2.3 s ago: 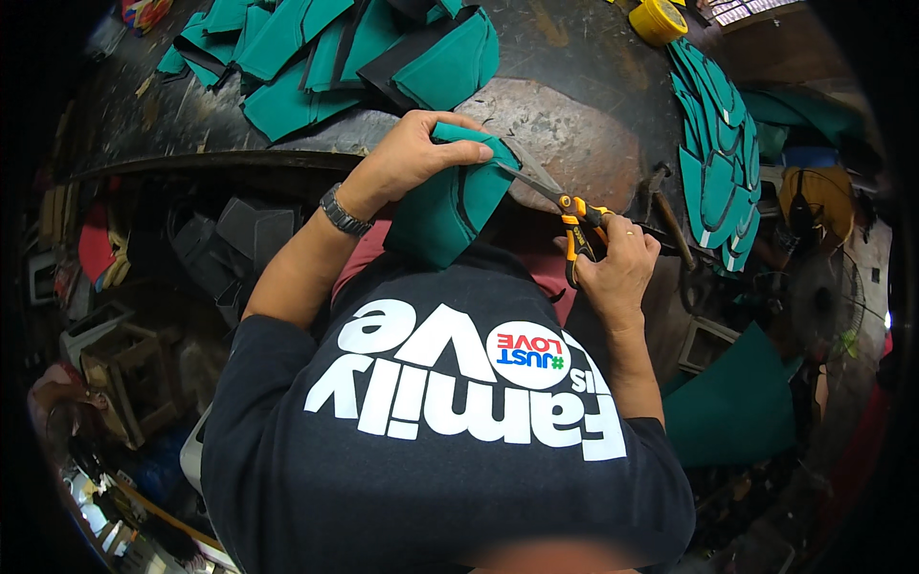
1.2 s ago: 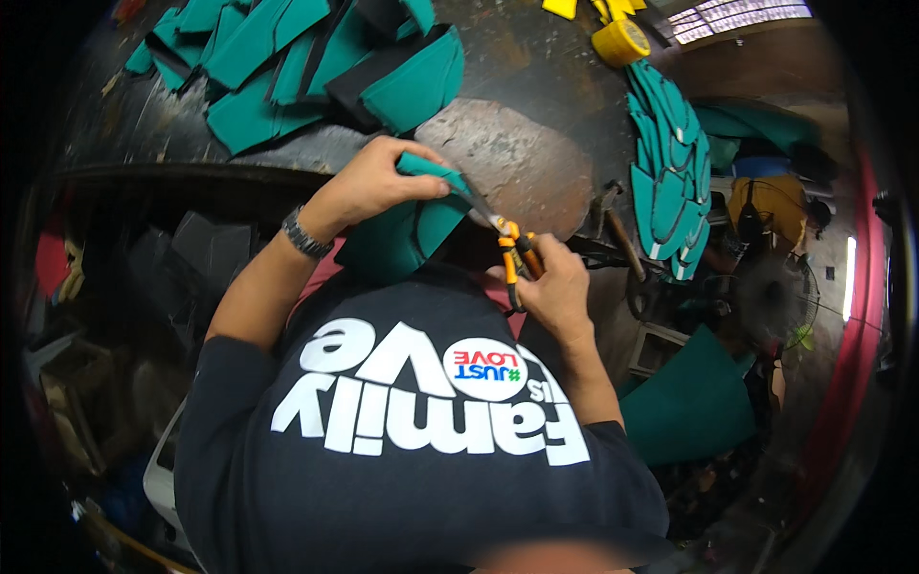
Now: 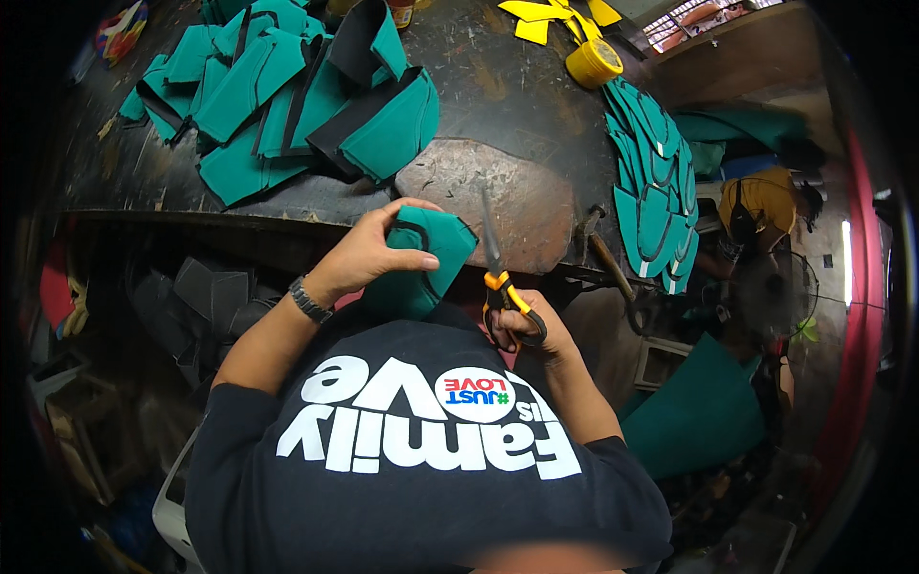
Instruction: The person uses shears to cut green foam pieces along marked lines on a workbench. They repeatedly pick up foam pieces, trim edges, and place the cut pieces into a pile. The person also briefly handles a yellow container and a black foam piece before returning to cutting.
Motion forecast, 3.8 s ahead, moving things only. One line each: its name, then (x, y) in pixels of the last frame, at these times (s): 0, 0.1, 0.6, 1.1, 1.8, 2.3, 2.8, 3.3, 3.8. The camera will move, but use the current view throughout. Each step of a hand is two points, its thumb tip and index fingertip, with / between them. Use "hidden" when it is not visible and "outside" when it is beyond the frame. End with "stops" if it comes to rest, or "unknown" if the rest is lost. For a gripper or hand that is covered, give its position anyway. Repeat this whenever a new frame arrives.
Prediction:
yellow-handled shears: (497, 278) (508, 267) (484, 284) (483, 286) (510, 272) (513, 269) (567, 242) (645, 216) (674, 200)
green foam shoe upper: (424, 261) (414, 253) (407, 246) (405, 249) (418, 263) (459, 300) (316, 46) (293, 54) (293, 54)
left hand: (436, 266)/(440, 216) (426, 256)/(433, 208) (435, 232)/(442, 215) (436, 232)/(437, 217) (423, 175)/(455, 206) (457, 336)/(493, 272) (333, 14)/outside (444, 221)/(424, 218) (452, 248)/(446, 260)
right hand: (498, 317)/(494, 319) (501, 305)/(500, 310) (486, 330)/(484, 321) (477, 330)/(486, 322) (489, 313)/(501, 307) (488, 307)/(501, 298) (549, 281)/(565, 261) (640, 239)/(643, 240) (664, 211)/(685, 206)

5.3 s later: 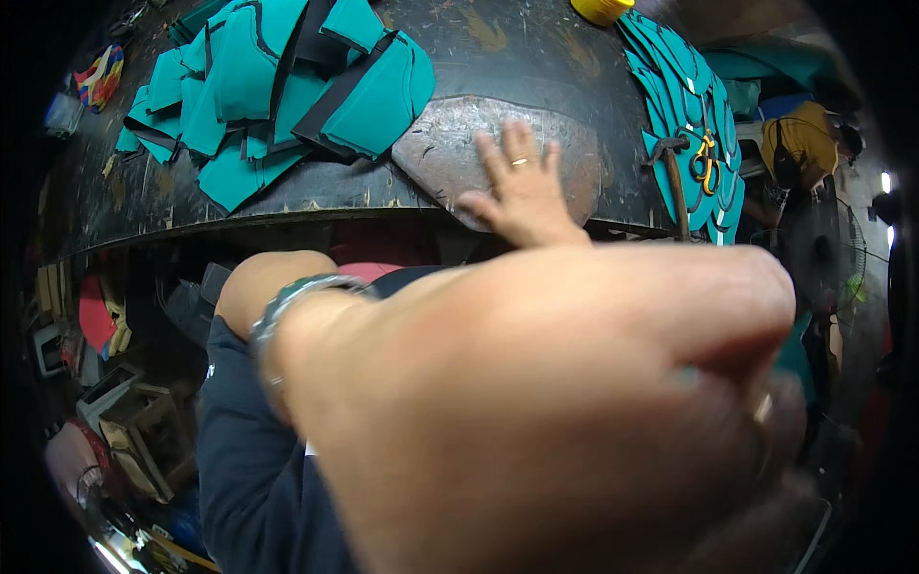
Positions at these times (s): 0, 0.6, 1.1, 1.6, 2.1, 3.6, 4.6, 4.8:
yellow glue jar: (600, 9) (600, 9) (589, 10) (548, 61) (520, 147) (536, 167) (544, 153) (542, 140)
yellow jar lid: outside outside outside (562, 39) (538, 131) (563, 139) (588, 76) (588, 76)
left hand: (656, 439)/(663, 407) (495, 182)/(505, 138) (509, 206)/(511, 143) (542, 116)/(507, 37) (540, 185)/(517, 103) (548, 198)/(539, 118) (548, 212)/(510, 83) (547, 208)/(506, 82)
right hand: (466, 196)/(487, 134) (587, 37)/(606, 14) outside (543, 39)/(554, 12) (506, 154)/(521, 95) (559, 164)/(527, 102) (558, 197)/(581, 87) (537, 178)/(593, 75)

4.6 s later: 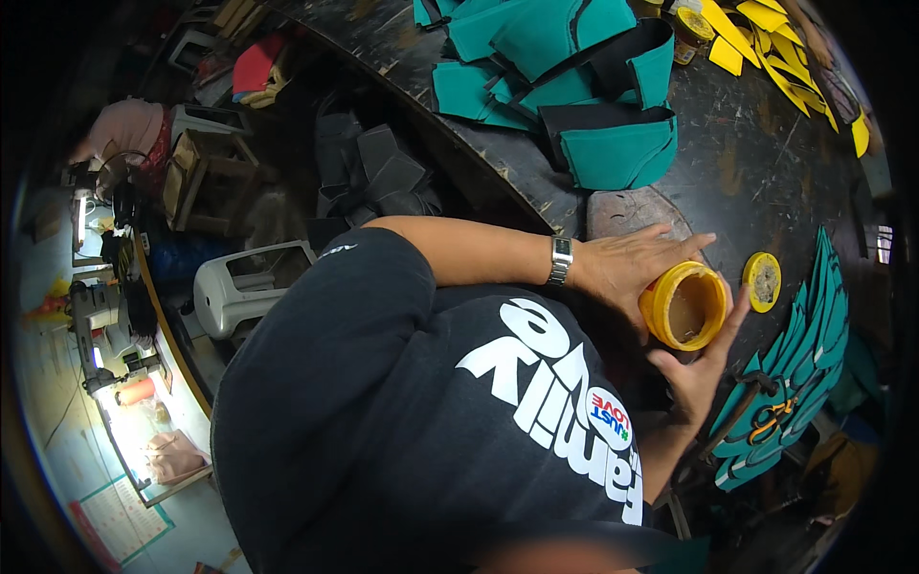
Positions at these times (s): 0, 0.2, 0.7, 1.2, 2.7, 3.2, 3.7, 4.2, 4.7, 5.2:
yellow glue jar: (684, 306) (691, 296) (736, 204) (738, 202) (738, 202) (738, 202) (738, 202) (738, 202) hidden hidden
black foam shoe uppers: (336, 132) (336, 132) (336, 132) (336, 132) (336, 132) (250, 200) (268, 206) (259, 39) (285, 17) (273, 21)
left hand: (644, 342)/(711, 234) (647, 340)/(709, 230) (462, 146)/(460, 123) (353, 309)/(361, 325) (337, 381)/(346, 390) (296, 201)/(284, 198) (316, 196)/(301, 185) (256, 46)/(264, 29) (260, 38)/(261, 20) (239, 12)/(255, 15)
right hand: (661, 343)/(750, 285) (663, 315)/(765, 287) (717, 208)/(796, 213) (745, 209)/(820, 211) (480, 247)/(462, 202) (517, 236)/(523, 213) (550, 211)/(559, 190) (402, 57)/(417, 40) (278, 24)/(296, 12) (257, 10)/(271, 4)

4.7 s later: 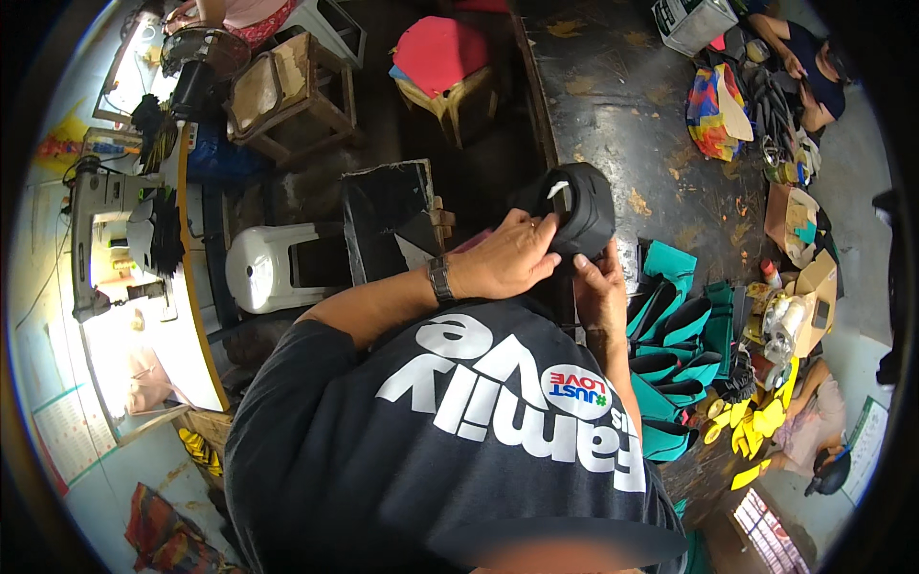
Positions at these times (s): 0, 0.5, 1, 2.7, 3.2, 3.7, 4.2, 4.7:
black foam shoe uppers: (577, 210) (559, 177) (480, 15) (462, 86) (481, 152) (470, 150) (443, 37) (531, 10)
thin green string: hidden hidden hidden (466, 75) (466, 75) (451, 69) (420, 7) outside
left hand: (555, 260)/(567, 215) (557, 153)/(557, 157) (464, 1)/(474, 21) (414, 47)/(417, 45) (446, 82)/(450, 77) (438, 79)/(442, 76) outside outside
right hand: (577, 259)/(589, 223) (573, 187)/(579, 162) (537, 52)/(550, 40) (494, 57)/(482, 71) (505, 103)/(491, 113) (502, 106)/(488, 114) (483, 12)/(465, 18) (571, 1)/outside

